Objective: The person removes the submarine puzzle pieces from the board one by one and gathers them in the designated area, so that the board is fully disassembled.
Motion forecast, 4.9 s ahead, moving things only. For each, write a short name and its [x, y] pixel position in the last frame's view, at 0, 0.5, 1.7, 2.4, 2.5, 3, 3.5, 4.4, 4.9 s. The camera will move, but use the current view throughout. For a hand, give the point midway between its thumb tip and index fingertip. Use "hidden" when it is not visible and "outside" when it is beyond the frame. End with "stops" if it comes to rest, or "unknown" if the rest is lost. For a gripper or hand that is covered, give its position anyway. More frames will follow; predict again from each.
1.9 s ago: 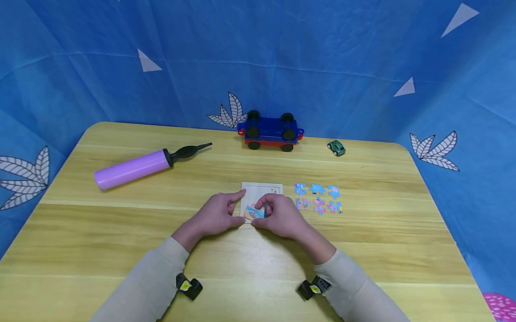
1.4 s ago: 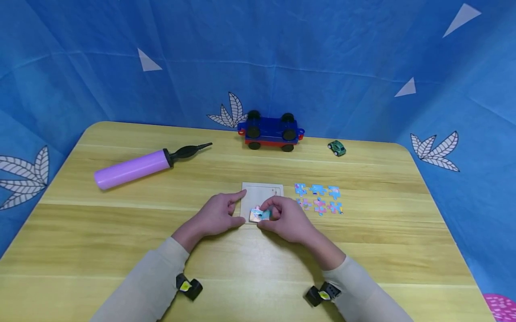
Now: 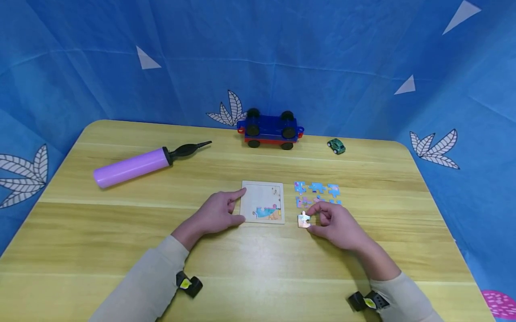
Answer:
right hand: [308, 222] [306, 220] [271, 210] [270, 213] [270, 212] [269, 212] [269, 211] [268, 215] [266, 217]

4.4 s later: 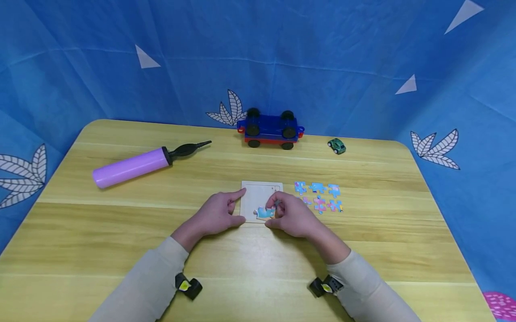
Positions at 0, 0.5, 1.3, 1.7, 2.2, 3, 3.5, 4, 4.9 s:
light blue edge puzzle piece: [264, 213] [262, 215] [277, 219] [297, 220] [316, 221] [323, 222] stops
right hand: [268, 216] [267, 217] [282, 220] [301, 221] [319, 222] [327, 224] [326, 225] [315, 218] [280, 212]

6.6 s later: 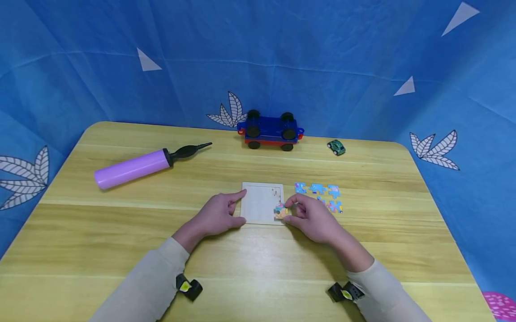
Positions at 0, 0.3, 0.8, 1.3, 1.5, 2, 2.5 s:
yellow-orange corner puzzle piece: [281, 213] [295, 213] [317, 218] [330, 221] [335, 222] stops
right hand: [285, 212] [299, 214] [320, 218] [334, 220] [337, 222] stops

